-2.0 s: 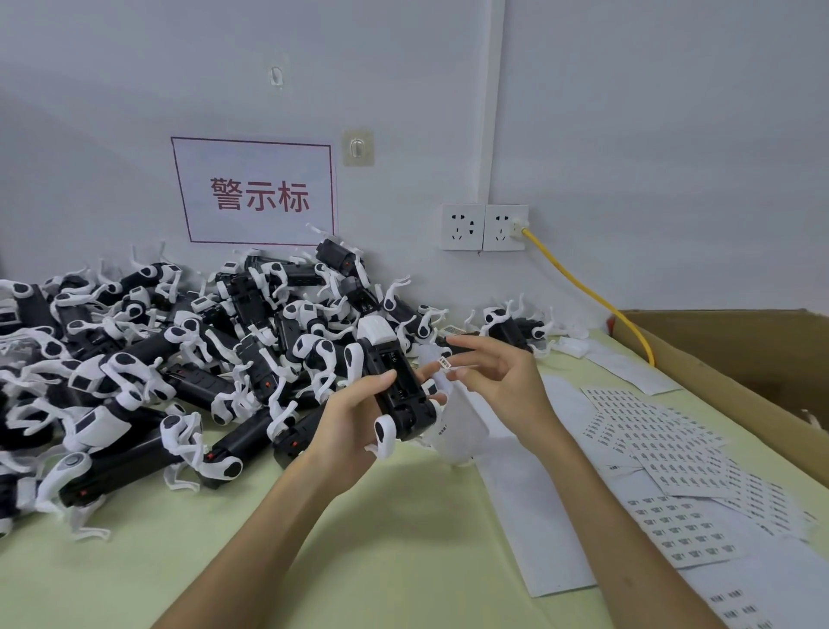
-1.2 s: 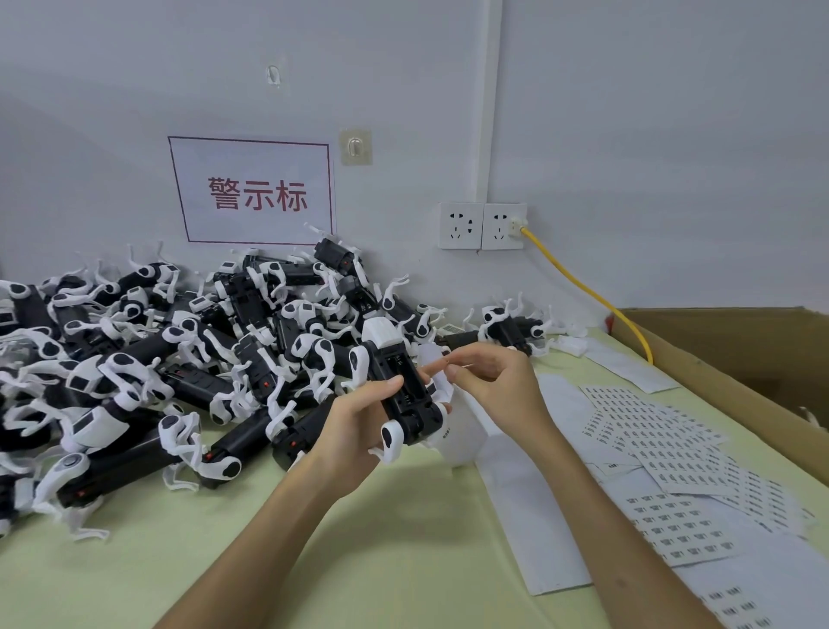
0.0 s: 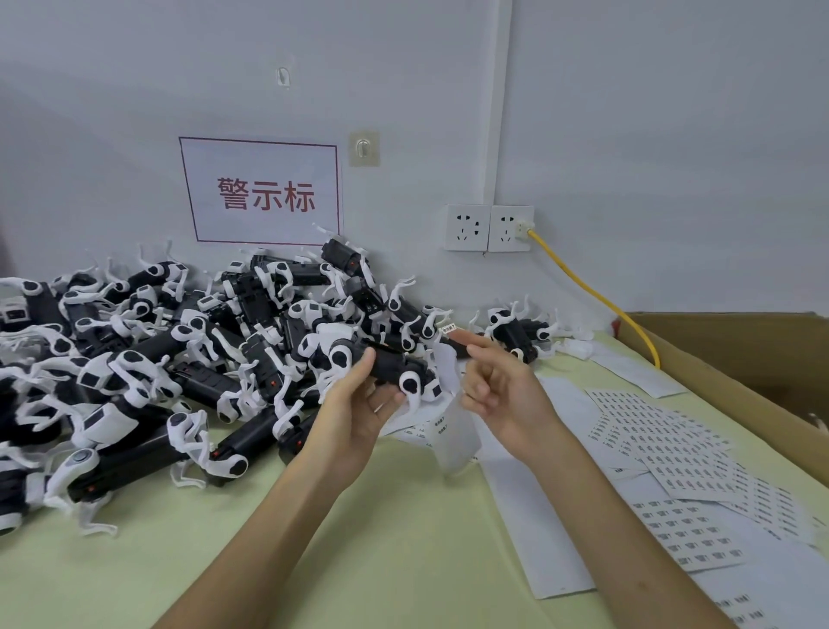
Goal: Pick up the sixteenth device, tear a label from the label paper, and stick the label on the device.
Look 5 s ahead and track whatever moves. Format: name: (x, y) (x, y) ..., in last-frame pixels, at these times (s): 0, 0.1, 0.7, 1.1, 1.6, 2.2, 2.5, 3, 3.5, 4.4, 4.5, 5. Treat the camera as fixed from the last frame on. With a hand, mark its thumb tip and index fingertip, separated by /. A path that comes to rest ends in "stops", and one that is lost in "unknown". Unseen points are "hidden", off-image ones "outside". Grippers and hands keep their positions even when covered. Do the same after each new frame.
black and white robot dog device: (378, 363) (370, 354) (360, 350) (358, 349) (358, 350) (354, 352) (350, 354) (346, 355) (333, 353) (385, 348) (386, 348) (570, 298)
white label paper sheet: (449, 418) (454, 421) (443, 372) (441, 371) (443, 372) (446, 372) (454, 375) (462, 374) (472, 363) (506, 405) stops
small white label: (447, 328) (441, 327) (379, 356) (379, 355) (378, 355) (378, 357) hidden hidden hidden (398, 356) (399, 355) hidden
left hand: (380, 353)/(399, 354) (370, 353)/(386, 357) (371, 353)/(378, 365) (378, 358)/(383, 365) (376, 357)/(382, 363) (375, 361)/(376, 366) (371, 361)/(368, 369) (363, 362)/(363, 373) (353, 357)/(353, 362) (379, 358)/(398, 371) (376, 359)/(398, 373) (389, 394)/(400, 370)
right hand: (463, 351)/(446, 334) (459, 353)/(436, 332) (397, 396)/(371, 362) (399, 396)/(370, 360) (398, 395)/(370, 364) (397, 394)/(368, 366) (395, 393)/(364, 367) (392, 391)/(360, 367) (434, 368)/(394, 354) (405, 364)/(396, 348) (408, 364)/(398, 350) (591, 312)/(570, 309)

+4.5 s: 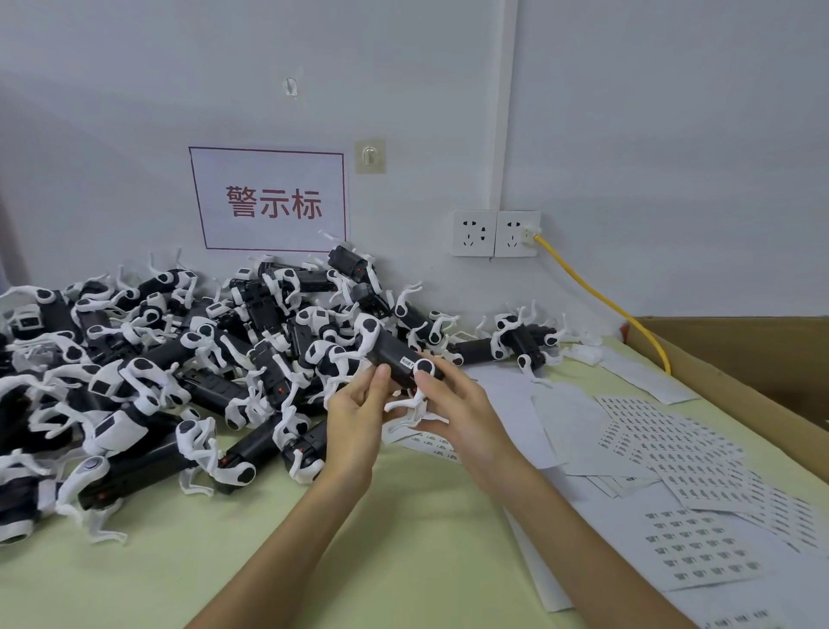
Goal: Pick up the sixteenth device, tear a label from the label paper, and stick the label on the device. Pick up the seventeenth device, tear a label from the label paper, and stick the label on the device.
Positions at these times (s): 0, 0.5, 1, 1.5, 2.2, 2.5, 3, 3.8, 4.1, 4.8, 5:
black and white robot dog device: (394, 355) (579, 304) hidden hidden hidden hidden hidden hidden hidden hidden hidden
black and white robot dog device: (307, 450) (307, 450) (307, 449) (399, 431) (426, 354) (414, 368) (439, 388) (399, 374) (409, 391) (430, 406) (412, 390)
white label paper sheet: (510, 415) (510, 415) (510, 415) (510, 415) (510, 415) (510, 415) (510, 415) (510, 415) (509, 436) (469, 426) (482, 459)
left hand: (383, 366)/(405, 380) (396, 401)/(407, 377) (376, 400)/(396, 394) (375, 361)/(391, 352) (387, 365)/(398, 364) (400, 356)/(438, 365) (433, 390)/(442, 409) (387, 361)/(402, 383) (404, 376)/(421, 388) (414, 382)/(450, 405) (398, 365)/(439, 382)
right hand: (415, 371)/(405, 357) (600, 318)/(579, 316) (520, 349)/(507, 345) (407, 426)/(399, 381) (424, 374)/(431, 345) (420, 380)/(415, 355) (430, 366)/(433, 366) (474, 373)/(464, 366) (492, 428)/(513, 392) (487, 377)/(473, 379) (449, 400)/(444, 377)

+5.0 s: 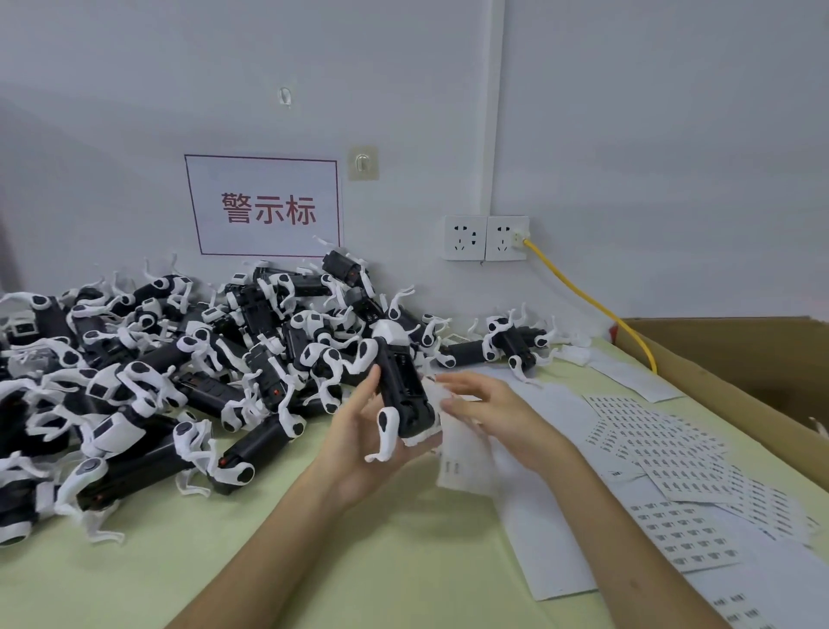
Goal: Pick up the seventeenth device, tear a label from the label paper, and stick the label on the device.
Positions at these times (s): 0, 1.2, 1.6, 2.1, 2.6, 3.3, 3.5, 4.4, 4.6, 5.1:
black and white robot dog device: (402, 385) (401, 383) (395, 379) (402, 385) (411, 390) (419, 397) (419, 397) (403, 382) stops
white label paper sheet: (462, 442) (446, 413) (446, 391) (450, 415) (453, 426) (457, 427) (455, 424) (444, 433) stops
left hand: (390, 365)/(430, 381) (390, 365)/(430, 378) (388, 359)/(426, 374) (388, 366)/(429, 380) (397, 367)/(436, 380) (408, 384)/(437, 386) (407, 384)/(438, 387) (385, 366)/(419, 373) stops
right hand: (440, 399)/(435, 378) (432, 384)/(430, 370) (435, 372)/(446, 352) (436, 378)/(436, 373) (435, 386)/(436, 381) (447, 382)/(441, 387) (454, 379)/(446, 389) (451, 375)/(443, 350) (449, 376)/(440, 352) (435, 377)/(427, 357)

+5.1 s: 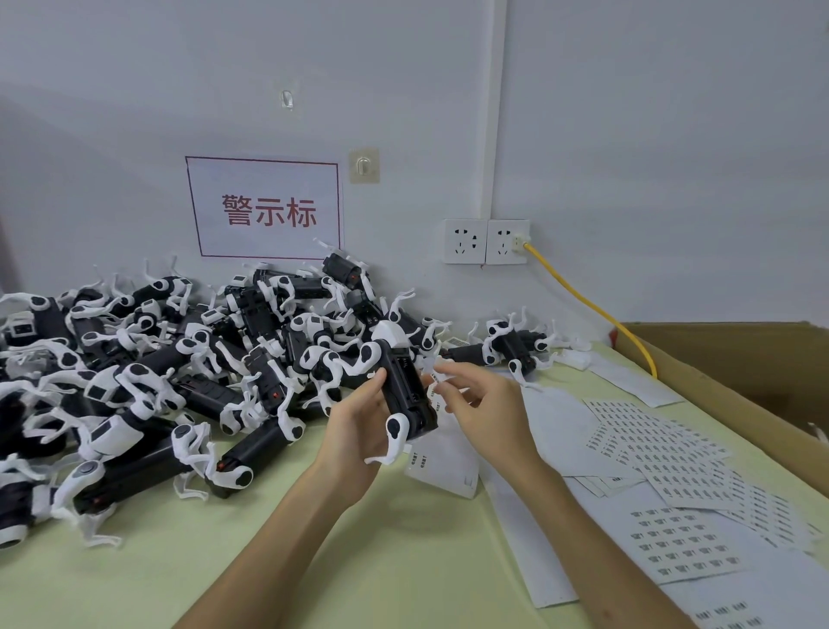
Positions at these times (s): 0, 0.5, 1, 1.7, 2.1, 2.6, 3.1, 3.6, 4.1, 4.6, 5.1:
black and white robot dog device: (404, 385) (419, 396) (424, 402) (363, 364) (360, 361) (363, 367) (358, 365) (355, 368) (348, 374) (349, 373) (345, 365)
white label paper sheet: (444, 444) (452, 451) (454, 452) (436, 435) (433, 392) (431, 393) (434, 394) (433, 394) (433, 396) (440, 394) (426, 416)
small white label: hidden hidden hidden (428, 343) (379, 374) (382, 371) (380, 371) hidden hidden hidden hidden
left hand: (388, 371)/(429, 376) (413, 378)/(435, 379) (415, 388)/(437, 394) (369, 368)/(380, 367) (370, 369)/(382, 372) (374, 374)/(369, 380) (378, 378)/(384, 373) (374, 380)/(373, 378) (364, 381)/(363, 394) (362, 381)/(363, 391) (365, 368)/(372, 369)
right hand: (435, 381)/(427, 361) (446, 383)/(435, 382) (441, 379)/(444, 386) (439, 374)/(424, 351) (399, 413)/(375, 381) (398, 413)/(377, 376) (395, 414)/(373, 377) (393, 414)/(370, 383) (388, 412)/(363, 385) (396, 409)/(361, 388) (417, 395)/(383, 377)

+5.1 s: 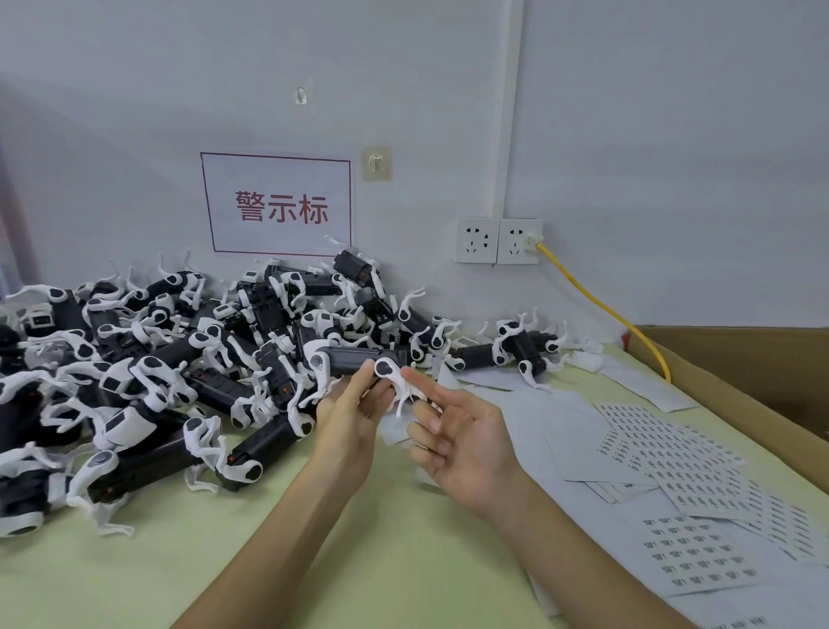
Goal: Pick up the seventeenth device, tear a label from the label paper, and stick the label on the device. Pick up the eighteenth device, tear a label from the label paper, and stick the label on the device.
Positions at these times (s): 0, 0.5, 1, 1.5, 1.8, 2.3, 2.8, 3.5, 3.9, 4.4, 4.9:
black and white robot dog device: (355, 362) (365, 364) (402, 365) (387, 364) (395, 373) (543, 340) hidden hidden hidden hidden hidden
black and white robot dog device: hidden hidden hidden hidden hidden (373, 373) (373, 373) (414, 368) (412, 362) (416, 375) (417, 388)
white label paper sheet: (442, 415) (445, 447) (447, 455) (457, 448) stops
small white label: hidden hidden (418, 382) (399, 378) hidden hidden hidden hidden hidden hidden hidden
left hand: (375, 365)/(382, 367) (371, 366)/(389, 387) (404, 381)/(420, 384) (405, 384)/(403, 394) (408, 383)/(410, 400) (394, 406)/(420, 397) (359, 391)/(342, 368) (367, 372)/(379, 371) (366, 369)/(377, 368) (387, 362)/(412, 361) (393, 362)/(430, 375)
right hand: (427, 394)/(394, 375) (452, 379)/(426, 370) (450, 390)/(437, 379) (416, 398)/(417, 373) (409, 400)/(416, 361) (571, 344)/(556, 352) (612, 344)/(583, 332) (478, 367)/(469, 363) (426, 389)/(425, 365) (410, 397)/(404, 384) (414, 394)/(407, 386)

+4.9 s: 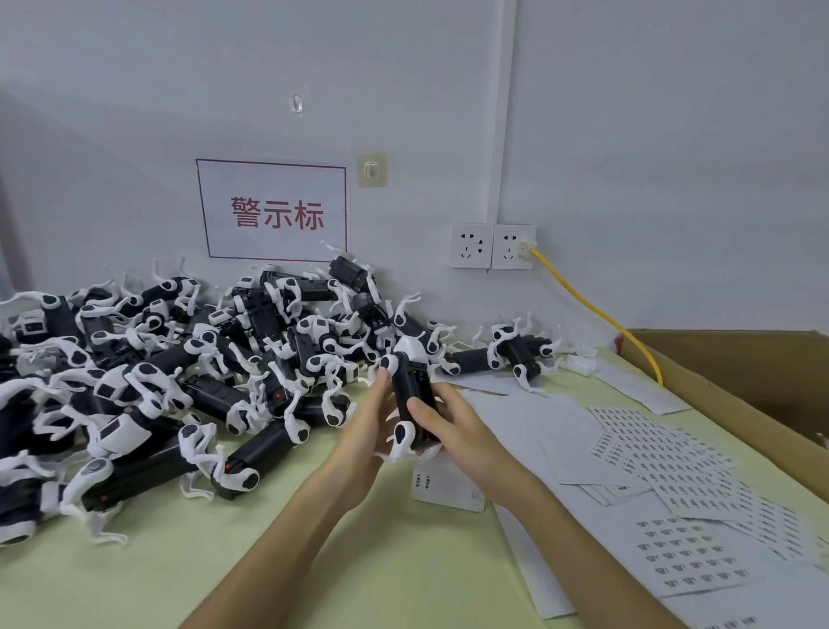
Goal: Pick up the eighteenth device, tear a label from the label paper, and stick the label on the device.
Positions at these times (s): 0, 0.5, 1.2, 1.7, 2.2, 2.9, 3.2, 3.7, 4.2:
black and white robot dog device: (413, 393) (431, 407) (425, 402) (400, 388) (382, 396) stops
white label paper sheet: (447, 472) (447, 472) (447, 472) (447, 472) (452, 450) (442, 454) stops
left hand: (388, 367)/(425, 380) (419, 393)/(439, 388) (403, 378)/(434, 398) (377, 371)/(415, 383) (388, 379)/(410, 387) (381, 377)/(410, 384) (382, 378)/(409, 389) stops
right hand: (410, 399)/(403, 391) (424, 378)/(410, 388) (441, 379)/(413, 392) (414, 401)/(407, 380) (456, 424)/(476, 393) (431, 427)/(432, 412) (420, 435)/(427, 416) (422, 433)/(421, 419) (428, 420)/(423, 419)

